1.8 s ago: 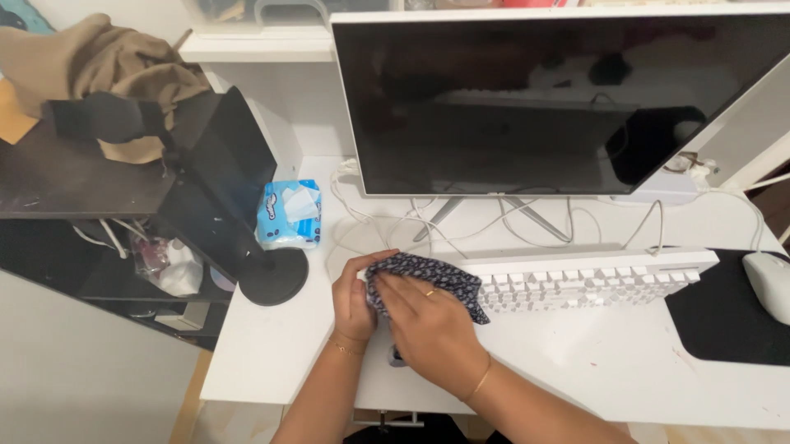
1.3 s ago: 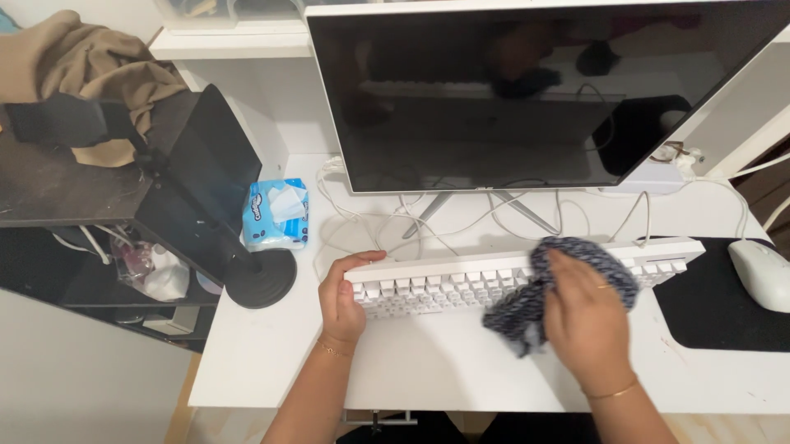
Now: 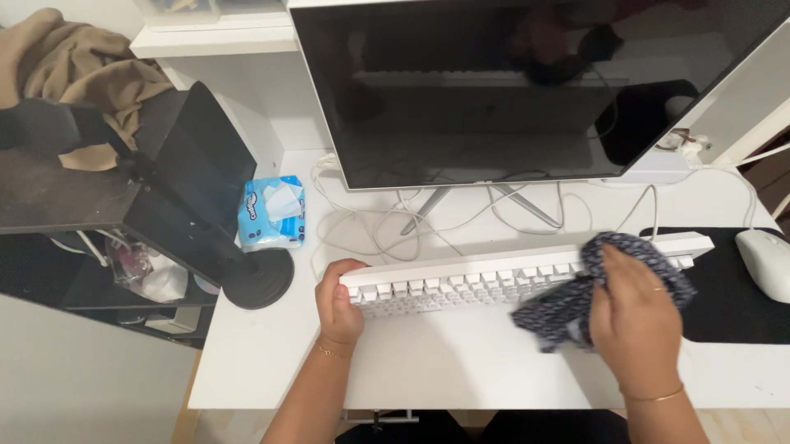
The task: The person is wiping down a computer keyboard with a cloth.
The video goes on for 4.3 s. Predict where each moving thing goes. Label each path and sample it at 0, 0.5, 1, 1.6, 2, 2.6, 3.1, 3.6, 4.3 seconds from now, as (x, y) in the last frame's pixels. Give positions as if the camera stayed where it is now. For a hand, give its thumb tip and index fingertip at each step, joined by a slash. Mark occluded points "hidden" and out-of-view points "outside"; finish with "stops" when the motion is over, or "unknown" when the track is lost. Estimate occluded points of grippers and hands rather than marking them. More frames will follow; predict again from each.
dark blue patterned cloth: (599, 290) (512, 286) (623, 292) (519, 290) (596, 278) (406, 285) (386, 284) (493, 291) (624, 284)
left hand: (343, 286)/(363, 266) (340, 287)/(360, 268) (339, 287)/(358, 268) (336, 288)/(357, 270) (338, 290)/(360, 272) (336, 291)/(360, 270) (342, 286)/(364, 271) (375, 287)/(375, 268) (384, 314)/(389, 276)
right hand: (601, 291)/(599, 257) (482, 313)/(471, 271) (622, 293)/(622, 257) (506, 315)/(490, 276) (552, 303)/(548, 260) (370, 321)/(353, 283) (346, 319)/(334, 284) (462, 321)/(451, 277) (582, 300)/(581, 265)

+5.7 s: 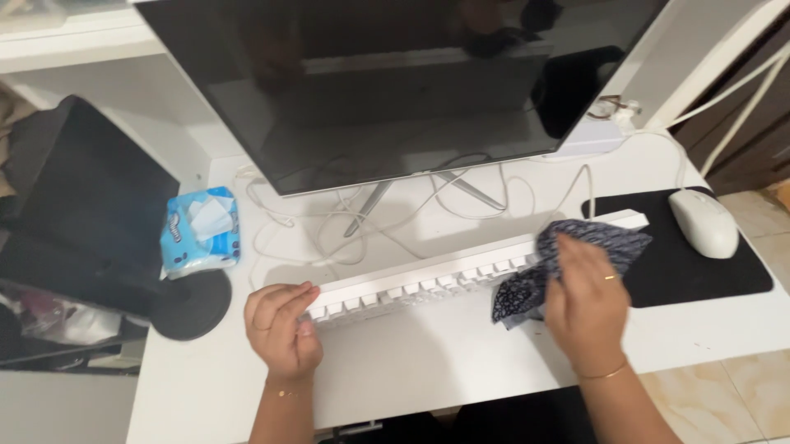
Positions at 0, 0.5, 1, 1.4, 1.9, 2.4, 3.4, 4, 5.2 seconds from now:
dark blue patterned cloth: (568, 266) (603, 263) (611, 262) (607, 261) (597, 253) (612, 271) (420, 356) (461, 270) (334, 300)
left hand: (312, 314)/(317, 291) (308, 306)/(315, 295) (305, 309)/(310, 293) (308, 311)/(312, 294) (308, 308)/(315, 293) (312, 313)/(318, 296) (311, 326)/(315, 305) (311, 322)/(312, 300) (308, 336)/(318, 307)
right hand: (556, 281)/(551, 243) (625, 259)/(630, 234) (634, 254)/(635, 222) (636, 248)/(631, 221) (615, 245)/(618, 210) (629, 308)/(603, 300) (435, 321)/(416, 273) (472, 291)/(460, 258) (348, 315)/(340, 299)

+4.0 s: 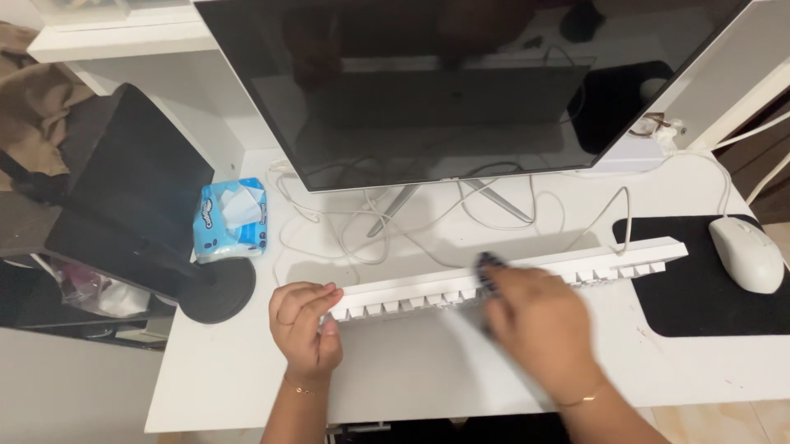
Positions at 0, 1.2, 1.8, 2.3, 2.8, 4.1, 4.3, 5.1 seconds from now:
white computer keyboard: (504, 280) (503, 286) (491, 284) (490, 290) (495, 291) (495, 284) (484, 283) (467, 283)
dark blue patterned cloth: (490, 277) (363, 297) (480, 317) (408, 337) (673, 305) (567, 273) (553, 272) (337, 303)
left hand: (339, 317)/(342, 295) (337, 329)/(347, 302) (326, 332)/(343, 297) (324, 343)/(342, 299) (330, 340)/(348, 298) (330, 336)/(345, 296) (299, 323)/(332, 290) (266, 319)/(288, 274)
right hand: (500, 299)/(490, 265) (376, 313)/(370, 296) (485, 281)/(490, 261) (426, 305)/(419, 284) (747, 295)/(733, 269) (565, 294)/(553, 279) (546, 297)/(533, 280) (282, 335)/(275, 325)

